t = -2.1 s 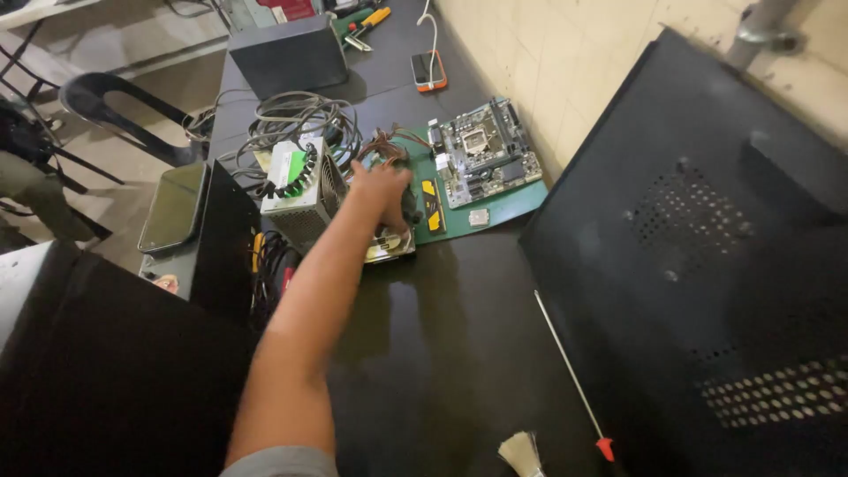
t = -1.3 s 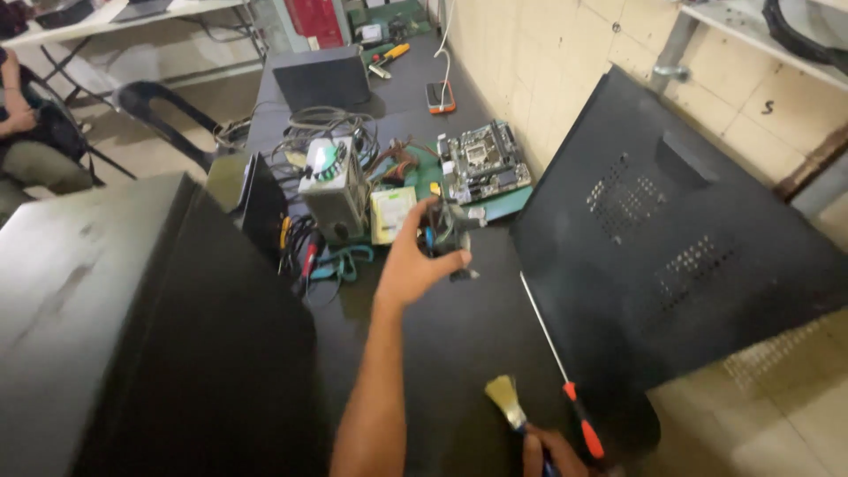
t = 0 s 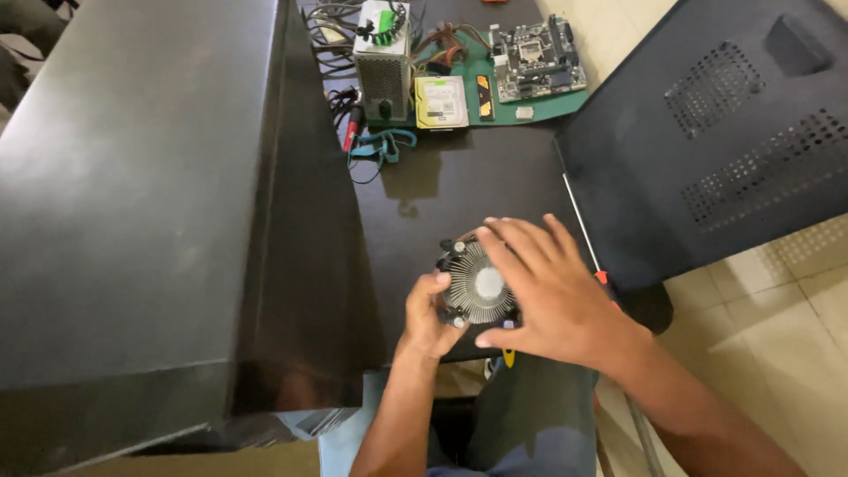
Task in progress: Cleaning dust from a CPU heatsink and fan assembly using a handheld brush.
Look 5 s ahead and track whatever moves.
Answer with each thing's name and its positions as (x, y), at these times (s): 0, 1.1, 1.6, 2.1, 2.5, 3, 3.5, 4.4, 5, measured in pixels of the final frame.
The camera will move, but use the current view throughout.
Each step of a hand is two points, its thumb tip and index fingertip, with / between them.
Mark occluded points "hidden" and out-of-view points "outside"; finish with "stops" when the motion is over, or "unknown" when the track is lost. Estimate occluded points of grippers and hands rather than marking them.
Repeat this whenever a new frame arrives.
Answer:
round finned aluminum heatsink: (482, 281) (489, 301) (483, 308) (486, 296) (493, 280) (497, 278) (495, 292) (486, 263) (507, 264)
black CPU fan with blue label: (464, 276) (467, 302) (459, 306) (464, 295) (472, 269) (473, 270) (468, 294) (468, 262) (486, 257)
left hand: (444, 276)/(475, 248) (466, 279)/(467, 251) (455, 278)/(462, 258) (449, 270)/(448, 239) (474, 305)/(471, 272) (477, 307)/(474, 274) (449, 295)/(449, 267) (493, 304)/(450, 280) (453, 303)/(435, 263)
right hand: (482, 343)/(480, 233) (496, 334)/(473, 260) (489, 335)/(469, 268) (489, 333)/(477, 251) (496, 310)/(485, 229) (495, 317)/(494, 234) (505, 325)/(479, 250) (486, 264)/(501, 224) (480, 304)/(519, 228)

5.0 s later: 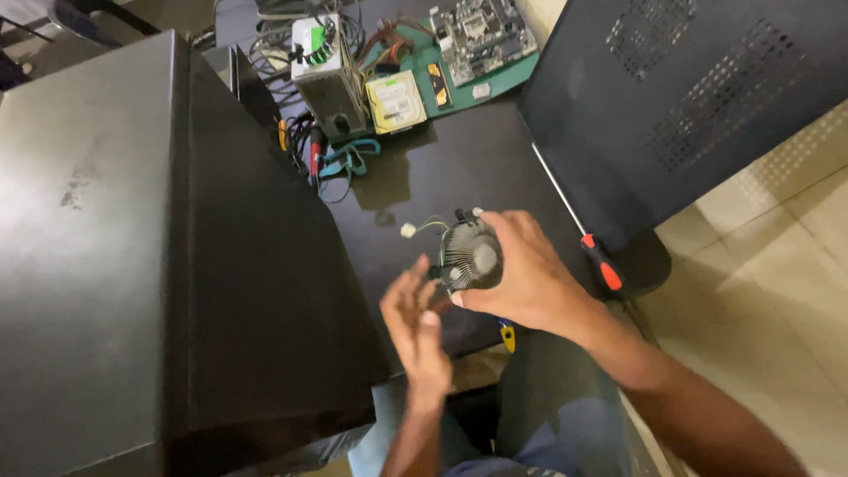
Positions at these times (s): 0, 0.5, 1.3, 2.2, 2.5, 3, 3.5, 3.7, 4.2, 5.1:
round finned aluminum heatsink: (477, 257) (471, 269) (472, 275) (461, 311) (461, 312) (461, 310) (457, 312) (467, 297) (457, 289) (529, 225)
black CPU fan with blue label: (454, 254) (449, 263) (446, 270) (440, 328) (441, 327) (443, 319) (438, 318) (441, 299) (433, 294) (411, 302)
left hand: (428, 310)/(405, 273) (463, 301)/(429, 260) (446, 312)/(423, 289) (431, 279)/(433, 259) (424, 277)/(433, 264) (422, 272)/(437, 272) (401, 273)/(423, 280) (404, 289)/(405, 263) (441, 323)/(419, 253) (402, 333)/(372, 259)
right hand: (458, 303)/(483, 217) (476, 302)/(468, 217) (467, 311)/(465, 228) (466, 344)/(441, 272) (465, 343)/(442, 274) (468, 349)/(437, 269) (462, 354)/(431, 272) (469, 346)/(442, 255) (463, 322)/(444, 249) (523, 275)/(521, 168)

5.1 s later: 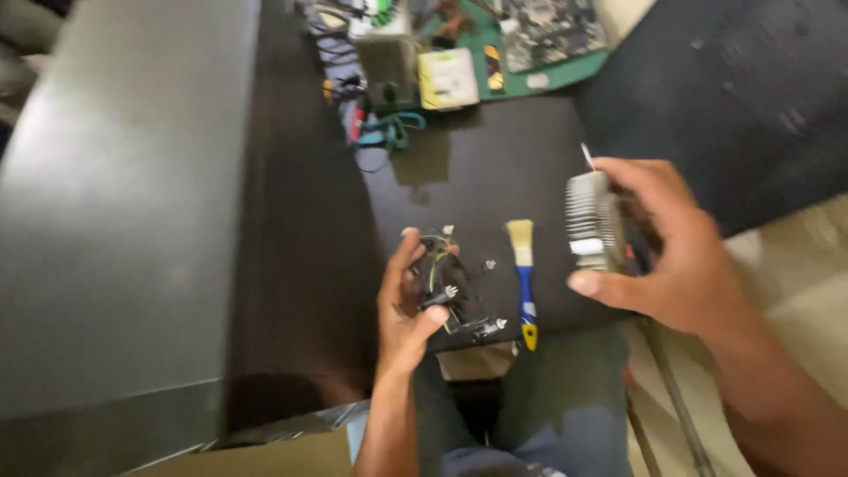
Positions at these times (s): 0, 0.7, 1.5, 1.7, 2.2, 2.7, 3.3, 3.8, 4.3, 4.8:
round finned aluminum heatsink: (594, 225) (596, 258) (595, 291) (600, 293) (596, 302) (561, 299) (469, 286) (458, 303) (468, 321) (515, 312)
black CPU fan with blue label: (448, 285) (451, 257) (450, 232) (462, 245) (457, 217) (454, 234) stops
paintbrush with blue and yellow handle: (525, 282) (525, 282) (525, 282) (525, 282) (525, 282) (525, 282) (525, 282) (536, 279) (669, 261) (679, 296)
left hand: (441, 314)/(414, 236) (427, 252)/(411, 221) (480, 238)/(419, 191) (504, 244)/(453, 178) (493, 224)/(449, 180) (574, 356)/(551, 261) (441, 319)/(468, 244) (401, 313)/(481, 267) (422, 333)/(495, 278) (525, 352)/(513, 270)
right hand: (578, 276)/(594, 166) (672, 246)/(554, 225) (661, 278)/(565, 254) (668, 287)/(571, 259) (655, 289)/(571, 269) (597, 284)/(540, 272) (552, 282)/(563, 254) (540, 304)/(550, 277) (726, 295)/(705, 271) (712, 296)/(686, 275)

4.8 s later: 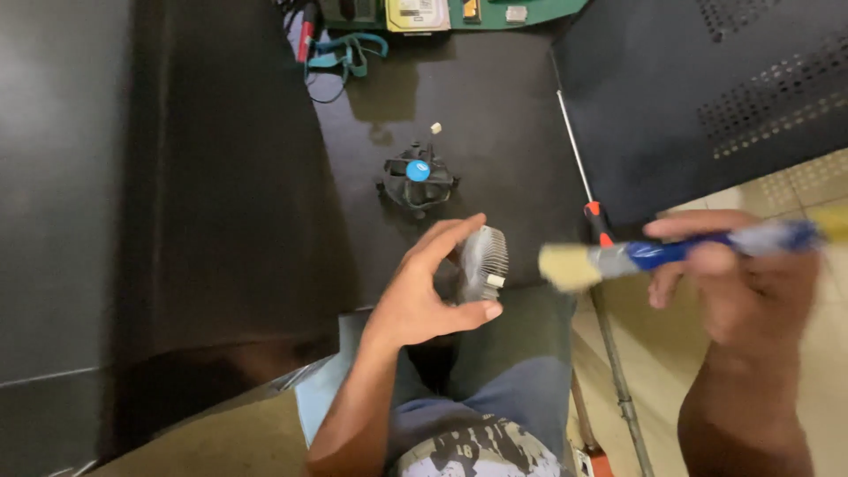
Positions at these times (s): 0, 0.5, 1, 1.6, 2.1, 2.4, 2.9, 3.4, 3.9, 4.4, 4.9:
round finned aluminum heatsink: (485, 265) (505, 264) (506, 256) (490, 252) (492, 255) (492, 252) (501, 260) (505, 265) (527, 315) (526, 317) (525, 294)
paintbrush with blue and yellow handle: (676, 252) (639, 273) (687, 266) (727, 251) (713, 274) (720, 286) (754, 221) (745, 198) (660, 186) (716, 179) (735, 256)
left hand: (493, 307)/(485, 219) (520, 299)/(507, 214) (518, 290)/(511, 207) (510, 289)/(486, 205) (513, 290)/(488, 208) (514, 284)/(488, 213) (521, 296)/(492, 221) (524, 304)/(499, 220) (532, 366)/(545, 248) (532, 363)/(548, 253) (528, 336)/(527, 227)
right hand: (698, 253)/(667, 230) (599, 283)/(587, 259) (648, 256)/(650, 253) (695, 247)/(677, 216) (639, 271)/(644, 263) (629, 291)/(684, 320) (736, 229)/(721, 186) (672, 190)/(667, 207) (602, 181)/(666, 230) (658, 167)/(664, 193) (659, 257)/(662, 256)

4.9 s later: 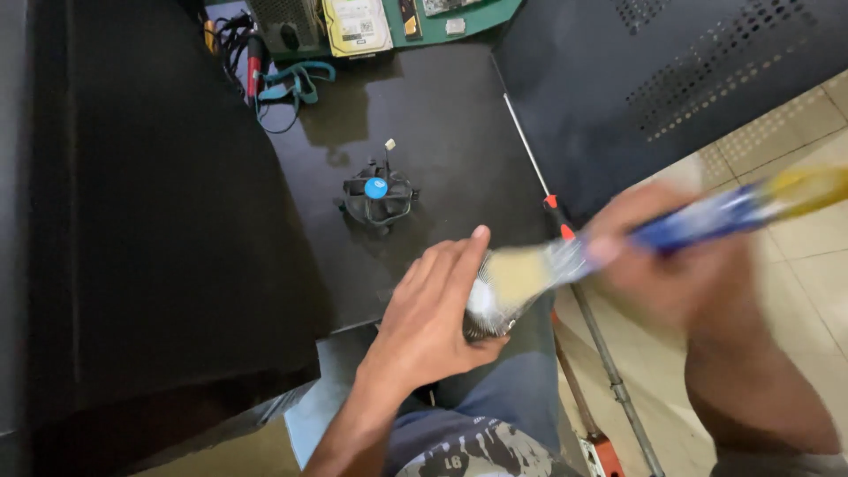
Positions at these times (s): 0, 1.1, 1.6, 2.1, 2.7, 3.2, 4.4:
round finned aluminum heatsink: (489, 297) (478, 283) (473, 282) (444, 263) (449, 270) (399, 229) (375, 222)
paintbrush with blue and yellow handle: (656, 237) (569, 268) (576, 257) (648, 248) (654, 254) (560, 276) (527, 335)
left hand: (500, 337)/(480, 231) (488, 320)/(464, 222) (486, 319)/(465, 225) (471, 301)/(431, 212) (471, 312)/(438, 219) (383, 227)/(378, 211) (339, 241)/(377, 201)
right hand: (599, 245)/(602, 244) (524, 261)/(534, 264) (540, 262)/(549, 263) (598, 248)/(596, 250) (611, 253)/(601, 262) (520, 276)/(516, 245) (475, 303)/(462, 285)

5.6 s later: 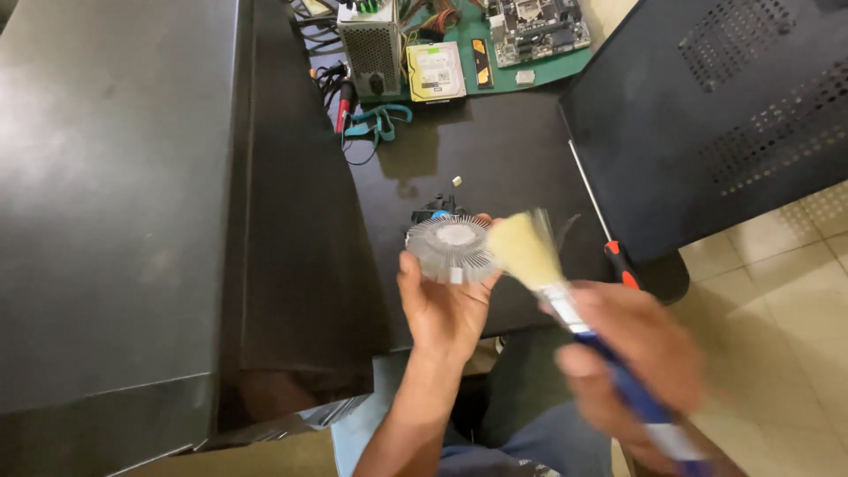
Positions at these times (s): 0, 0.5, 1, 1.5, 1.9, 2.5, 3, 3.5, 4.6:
round finned aluminum heatsink: (452, 248) (455, 261) (453, 263) (444, 266) (452, 270) (473, 276) (485, 263) (448, 252) (450, 238)
paintbrush with blue and yellow handle: (610, 367) (657, 389) (636, 395) (665, 374) (672, 364) (535, 328) (540, 313) (665, 285) (527, 340)
left hand: (406, 256)/(448, 219) (413, 292)/(439, 214) (402, 284)/(450, 221) (390, 272)/(452, 223) (398, 273)/(460, 217) (412, 269)/(489, 234) (447, 300)/(469, 216) (394, 243)/(462, 217) (396, 242)/(489, 226)
right hand: (571, 356)/(579, 301) (601, 368)/(571, 373) (594, 366)/(568, 351) (590, 345)/(568, 367) (639, 348)/(603, 314) (535, 293)/(496, 314) (532, 273)/(499, 311) (685, 267)/(620, 257) (486, 300)/(479, 286)

